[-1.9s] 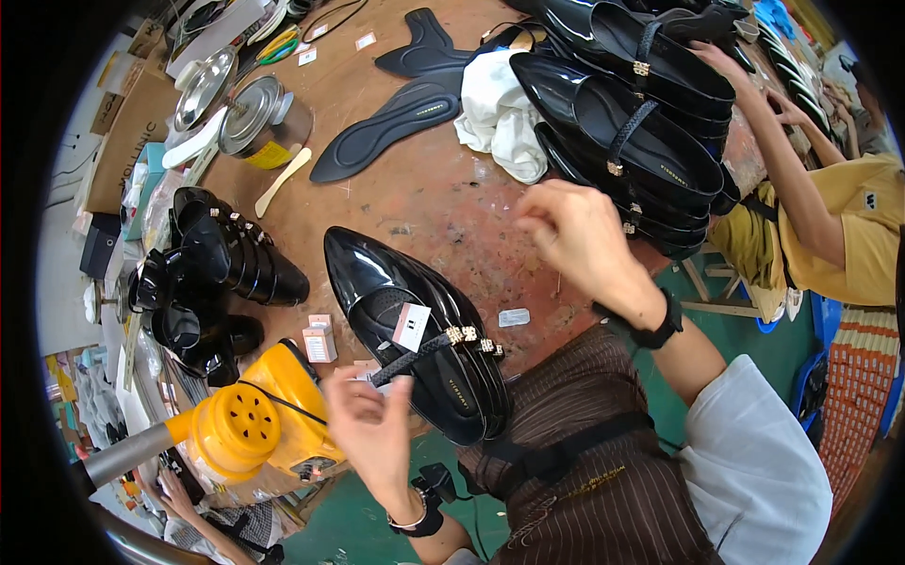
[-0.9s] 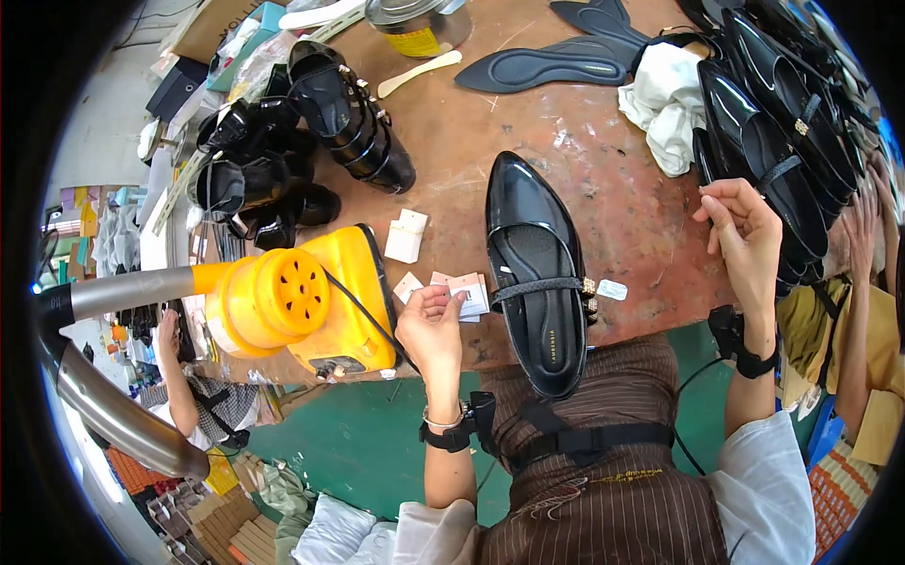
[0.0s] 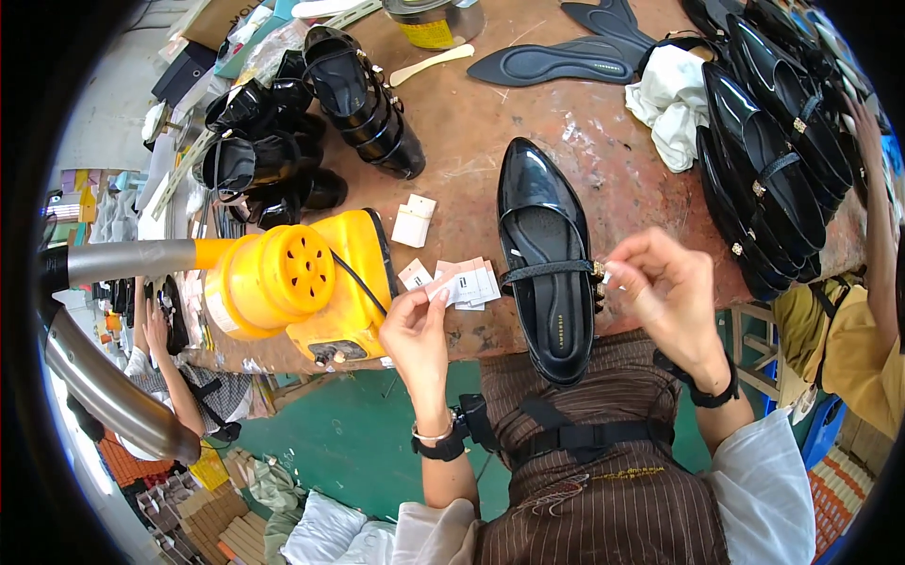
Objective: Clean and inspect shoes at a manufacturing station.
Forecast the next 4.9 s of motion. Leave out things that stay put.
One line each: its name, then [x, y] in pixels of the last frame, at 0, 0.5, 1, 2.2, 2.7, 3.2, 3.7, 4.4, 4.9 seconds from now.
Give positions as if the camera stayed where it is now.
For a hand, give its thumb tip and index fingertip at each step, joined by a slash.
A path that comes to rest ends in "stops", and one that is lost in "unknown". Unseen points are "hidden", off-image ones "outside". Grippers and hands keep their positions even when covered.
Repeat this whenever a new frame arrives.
black patent strap shoe: [546, 258] [546, 258] [546, 258] [543, 259] [536, 263] [539, 266] [540, 263] [539, 260] [519, 244]
pink and white paper tag: [444, 284] [510, 315] [533, 318] hidden hidden hidden hidden [586, 267] [537, 278]
left hand: [439, 293]/[435, 293] [499, 330]/[491, 317] [522, 338]/[526, 330] [521, 269]/[514, 239] [511, 277]/[499, 232] [512, 272]/[502, 238] [513, 264]/[508, 263] [502, 253]/[499, 251] [496, 270]/[488, 245]
right hand: [607, 268]/[611, 263] [533, 332]/[545, 322] [558, 319]/[544, 299] [564, 237]/[556, 226] [545, 255]/[537, 244] [546, 253]/[533, 245] [549, 250]/[539, 241] [575, 250]/[568, 246] [525, 264]/[528, 254]

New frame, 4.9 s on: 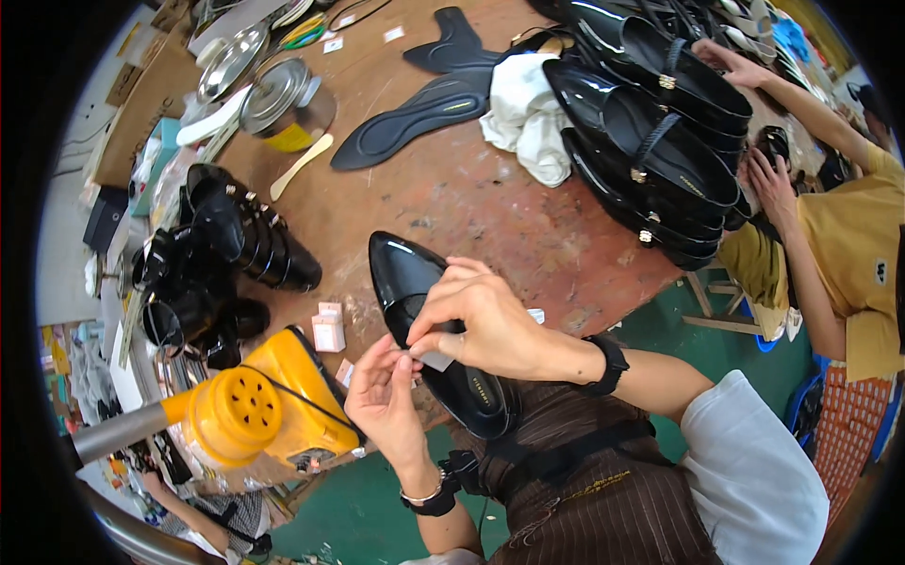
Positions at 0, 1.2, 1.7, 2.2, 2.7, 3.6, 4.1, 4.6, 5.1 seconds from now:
black patent strap shoe: [424, 318] [389, 302] [140, 299] stops
black patent strap shoe: hidden [420, 356] [420, 356] [420, 356] [420, 356] [420, 356] [447, 341] [445, 332] [445, 333]
pink and white paper tag: [437, 356] [358, 355] hidden hidden hidden hidden hidden hidden hidden
pink and white paper tag: hidden hidden hidden [388, 366] [365, 379] [454, 393] hidden hidden hidden
left hand: [403, 357]/[389, 336] [365, 358]/[356, 333] [353, 365]/[340, 359] [382, 372]/[372, 371] [361, 391]/[360, 384] [443, 409]/[435, 396] [431, 357]/[419, 338] [442, 361]/[423, 323] [440, 358]/[424, 323]
right hand: [422, 347]/[421, 337] [597, 289]/[596, 284] [587, 236]/[580, 232] [546, 235]/[553, 237] [525, 281]/[527, 280] [461, 383]/[445, 365] [498, 305]/[497, 300] [463, 351]/[466, 347] [457, 349]/[459, 341]

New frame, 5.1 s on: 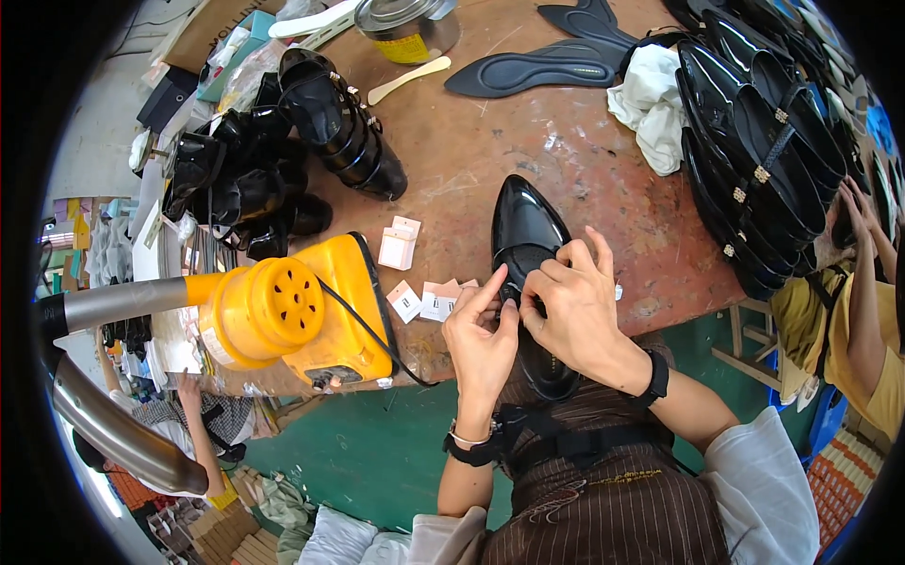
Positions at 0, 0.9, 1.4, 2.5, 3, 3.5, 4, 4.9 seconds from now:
left hand: [507, 306]/[503, 266] [502, 299]/[501, 268] [503, 295]/[500, 273] [510, 291]/[503, 285] [509, 293]/[502, 287] [509, 294]/[500, 290] [508, 295]/[506, 286] [512, 295]/[509, 285]

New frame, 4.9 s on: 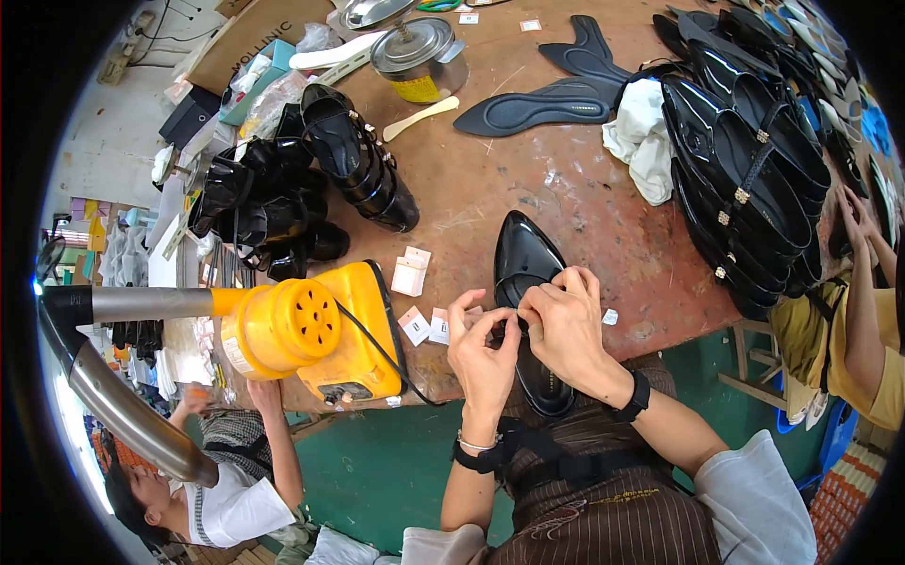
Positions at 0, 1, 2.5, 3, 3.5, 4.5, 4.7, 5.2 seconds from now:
black patent strap shoe: [530, 297] [534, 315] [517, 313] [532, 309] [281, 174] [285, 192] stops
pink and white paper tag: hidden [570, 316] hidden [533, 308] [466, 268] [307, 175] stops
pink and white paper tag: hidden hidden hidden hidden hidden [483, 357] [497, 361] [518, 365]
left hand: [514, 320]/[511, 310] [493, 302]/[498, 299] [506, 324]/[488, 292] [511, 344]/[497, 332] [317, 291]/[299, 277] [468, 362]/[460, 362] [489, 370]/[478, 367] [509, 383]/[513, 370]
right hand: [531, 311]/[533, 313] [551, 317]/[544, 314] [517, 326]/[521, 317] [684, 285]/[678, 278] [667, 272]/[667, 264] [518, 362]/[526, 353] [516, 363]/[527, 355] [535, 354]/[521, 353]

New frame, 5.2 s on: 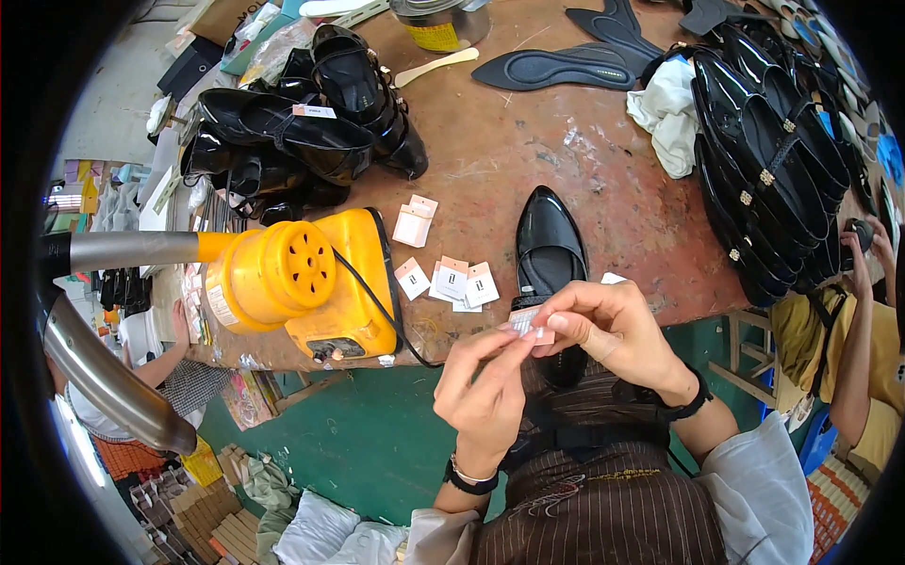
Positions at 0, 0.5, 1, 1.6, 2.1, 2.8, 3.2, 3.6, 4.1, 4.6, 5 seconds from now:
black patent strap shoe: [286, 134] [286, 134] [286, 134] [286, 134] [286, 134] [286, 134] [286, 134] [286, 134] [286, 134] [286, 134] [300, 149]
black patent strap shoe: [552, 268] [551, 286] [547, 282] [546, 283] [544, 282] [551, 288] [553, 284] [550, 284] [547, 289] [531, 274] [273, 91]
pink and white paper tag: [530, 326] hidden hidden hidden hidden [569, 288] [559, 295] [561, 292] [553, 302] [530, 300] [291, 109]
left hand: [518, 347]/[525, 332] [520, 295]/[520, 274] [522, 301]/[518, 268] [523, 296]/[517, 287] [522, 293]/[517, 289] [511, 274]/[514, 269] [526, 282]/[527, 268] [532, 288]/[520, 266] [524, 292]/[507, 273] [513, 318]/[505, 316] [296, 136]/[260, 148]
right hand: [551, 315]/[535, 314] [587, 277]/[586, 266] [553, 293]/[549, 288] [552, 292]/[542, 283] [549, 283]/[536, 278] [562, 285]/[555, 280] [551, 278]/[551, 270] [543, 278]/[544, 272] [532, 292]/[535, 287] [621, 272]/[625, 253] [624, 277]/[624, 261]

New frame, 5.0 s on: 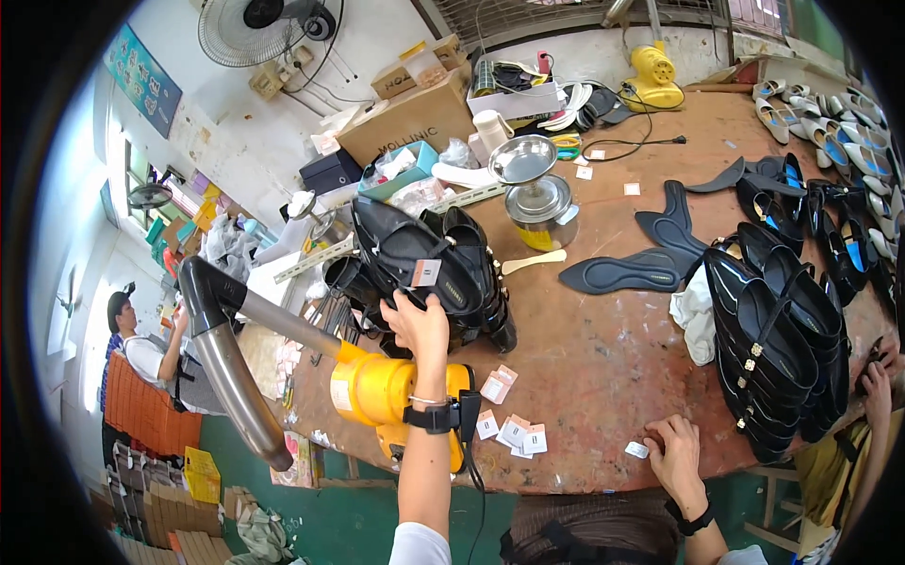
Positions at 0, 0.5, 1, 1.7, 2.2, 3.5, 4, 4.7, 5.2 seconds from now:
black patent strap shoe: [427, 304] [434, 318] [333, 263] hidden hidden hidden hidden hidden hidden
black patent strap shoe: [417, 257] [422, 255] [328, 213] [348, 294] stops
stack of black patent shoes: [478, 275] [478, 275] [478, 275] [478, 275] [475, 275] [605, 418] [591, 417] [600, 419] [600, 419]
pink and white paper tag: [426, 273] [419, 268] [325, 218] hidden hidden hidden hidden hidden hidden
pink and white paper tag: hidden hidden hidden hidden hidden [516, 427] [514, 429] [512, 434] [553, 464]
left hand: [426, 296]/[397, 292] [403, 282]/[386, 267] [311, 224]/[298, 223] [454, 218]/[400, 207] [511, 315]/[453, 287] [590, 515]/[566, 474] [524, 433]/[509, 418] [506, 440]/[508, 429] [547, 477]/[535, 468]
right hand: [650, 443]/[651, 431] [652, 437]/[652, 431] [657, 437]/[656, 433] [623, 332]/[616, 327] [588, 306]/[588, 302] [622, 449]/[630, 448] [618, 430]/[625, 429] [619, 451]/[626, 450] [565, 475]/[575, 470]

